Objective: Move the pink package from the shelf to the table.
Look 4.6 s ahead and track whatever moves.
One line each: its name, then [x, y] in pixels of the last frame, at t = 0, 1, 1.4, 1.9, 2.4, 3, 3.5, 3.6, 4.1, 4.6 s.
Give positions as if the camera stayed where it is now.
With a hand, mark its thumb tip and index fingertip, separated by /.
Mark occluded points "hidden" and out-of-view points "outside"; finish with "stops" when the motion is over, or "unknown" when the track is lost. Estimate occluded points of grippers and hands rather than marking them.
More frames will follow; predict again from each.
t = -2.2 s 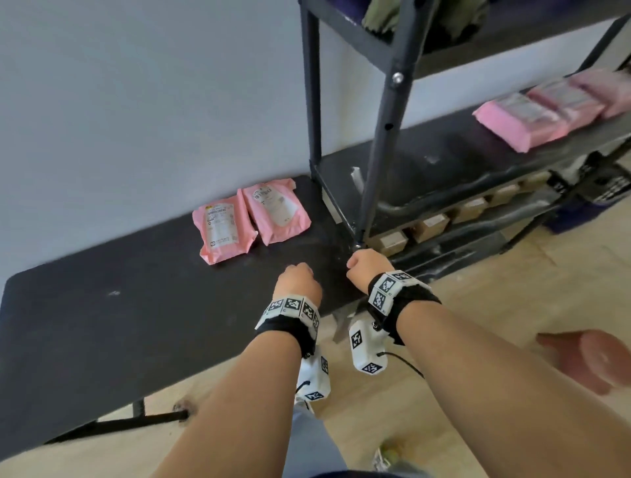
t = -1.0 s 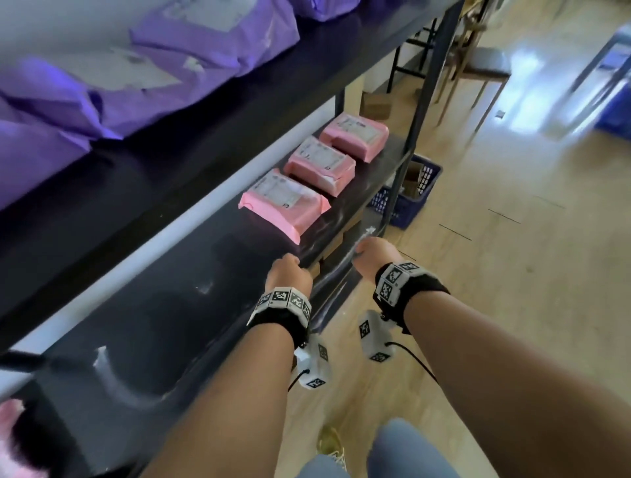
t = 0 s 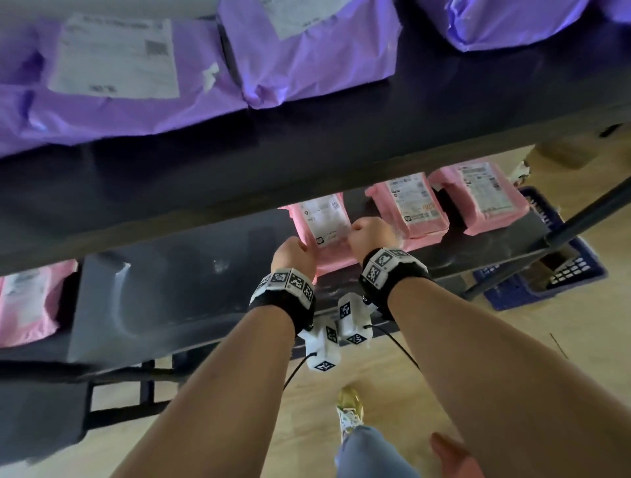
pink package with white label: [323, 230] outside outside outside outside outside outside stops
left hand: [310, 238]/[306, 256] outside outside outside outside outside outside outside/[4, 472] [197, 444]/[217, 410] [327, 306]/[337, 288]
right hand: [353, 234]/[347, 240] outside outside outside outside outside outside outside outside/[272, 476] [396, 344]/[404, 332]

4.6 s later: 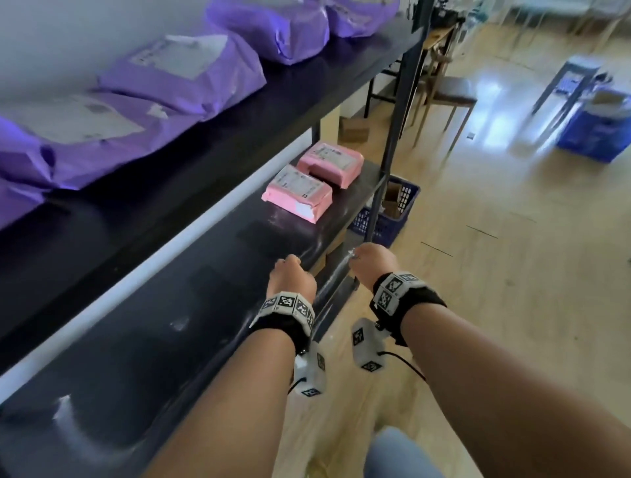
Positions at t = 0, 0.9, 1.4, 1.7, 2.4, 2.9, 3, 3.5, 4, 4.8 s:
pink package with white label: [298, 192] [303, 195] [258, 237] [222, 350] outside outside outside outside outside outside
left hand: [299, 272]/[296, 260] [303, 203]/[306, 215] [273, 262]/[276, 262] [244, 383]/[247, 380] outside outside outside outside outside outside
right hand: [356, 261]/[355, 255] [311, 184]/[313, 190] [278, 234]/[278, 230] [254, 336]/[251, 325] outside outside outside outside outside outside

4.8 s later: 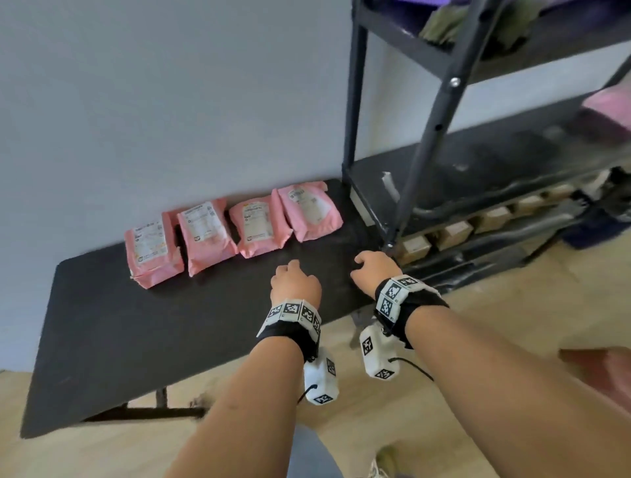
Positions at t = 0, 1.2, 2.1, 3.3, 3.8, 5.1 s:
pink package with white label: [611, 103] [611, 103] [615, 116] [482, 237] [323, 328] [75, 290]
left hand: [305, 277]/[295, 260] [620, 152]/[605, 147] outside [529, 267]/[523, 265] [355, 362]/[343, 356] [38, 323]/[60, 313]
right hand: [356, 271]/[355, 257] outside outside [534, 229]/[524, 228] [356, 318]/[352, 314] [89, 289]/[96, 287]

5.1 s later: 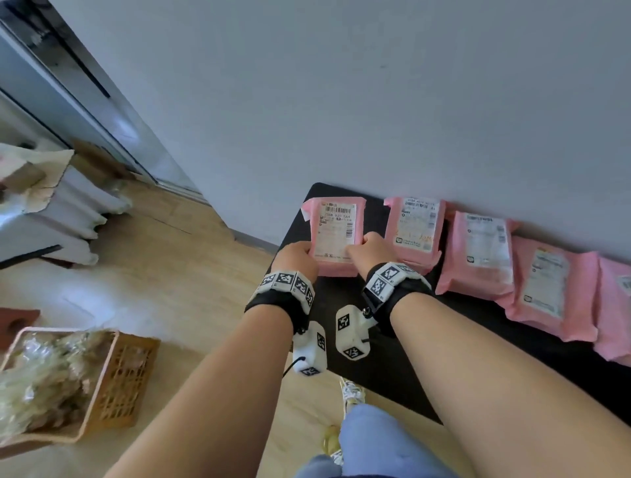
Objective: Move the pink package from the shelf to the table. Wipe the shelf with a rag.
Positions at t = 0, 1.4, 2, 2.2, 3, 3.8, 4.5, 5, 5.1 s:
pink package with white label: [335, 234] [345, 215] [345, 215] [345, 215] [345, 215] [345, 215] [345, 215] [345, 215] hidden
left hand: [310, 258]/[325, 257] [476, 380]/[495, 341] outside outside unknown
right hand: [353, 247]/[355, 245] [554, 434]/[563, 420] outside outside unknown

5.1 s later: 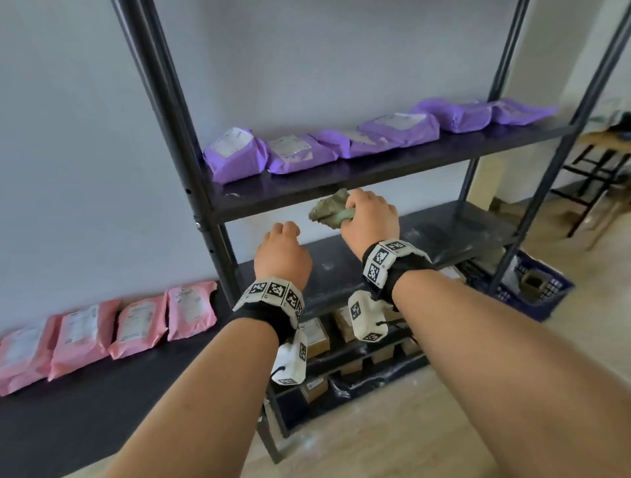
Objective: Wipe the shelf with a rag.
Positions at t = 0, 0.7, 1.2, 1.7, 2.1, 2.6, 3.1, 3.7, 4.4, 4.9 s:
green rag: [332, 209] [502, 272] [509, 249] [495, 223] [488, 235] [471, 239] [468, 233] [478, 218] [459, 219] [454, 212]
left hand: [292, 243]/[294, 229] [469, 276]/[466, 270] [487, 250]/[483, 247] [479, 240]/[470, 232] [475, 244]/[465, 237] [473, 245]/[464, 237] [471, 240]/[464, 235] [465, 232]/[460, 232] [462, 234]/[456, 227] [461, 230]/[457, 226]
right hand: [351, 219]/[347, 206] [522, 277]/[522, 271] [527, 249]/[527, 247] [517, 220]/[513, 215] [506, 227]/[505, 227] [498, 234]/[490, 232] [492, 229]/[484, 225] [494, 216]/[495, 213] [479, 213]/[472, 212] [469, 209]/[465, 205]

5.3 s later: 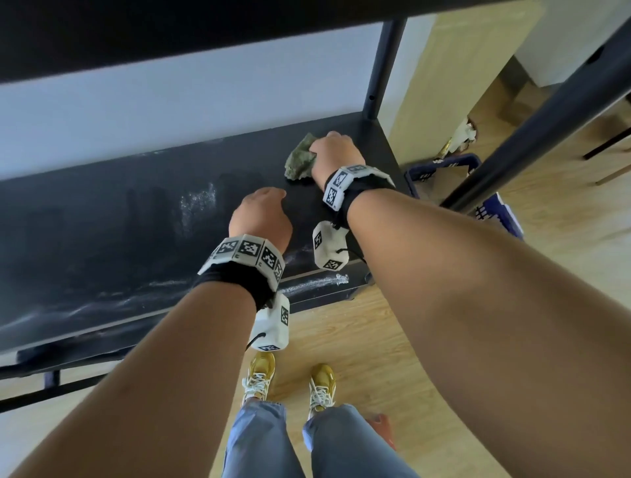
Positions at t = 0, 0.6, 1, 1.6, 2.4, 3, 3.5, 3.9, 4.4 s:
green rag: [302, 159] [289, 132] [295, 182] [286, 229] [233, 245] [211, 229] [263, 179] [185, 198] [189, 180]
left hand: [269, 210]/[281, 185] [232, 214]/[245, 189] [235, 231]/[245, 204] [224, 263]/[234, 234] [144, 295]/[161, 259] [126, 286]/[145, 257] [130, 263]/[145, 230] [125, 261]/[134, 232] [127, 245]/[139, 220]
right hand: [323, 156]/[318, 150] [293, 132]/[308, 122] [310, 190]/[304, 179] [301, 242]/[293, 226] [240, 271]/[261, 254] [222, 245]/[235, 231] [267, 199]/[283, 193] [202, 206]/[205, 200] [207, 183]/[216, 172]

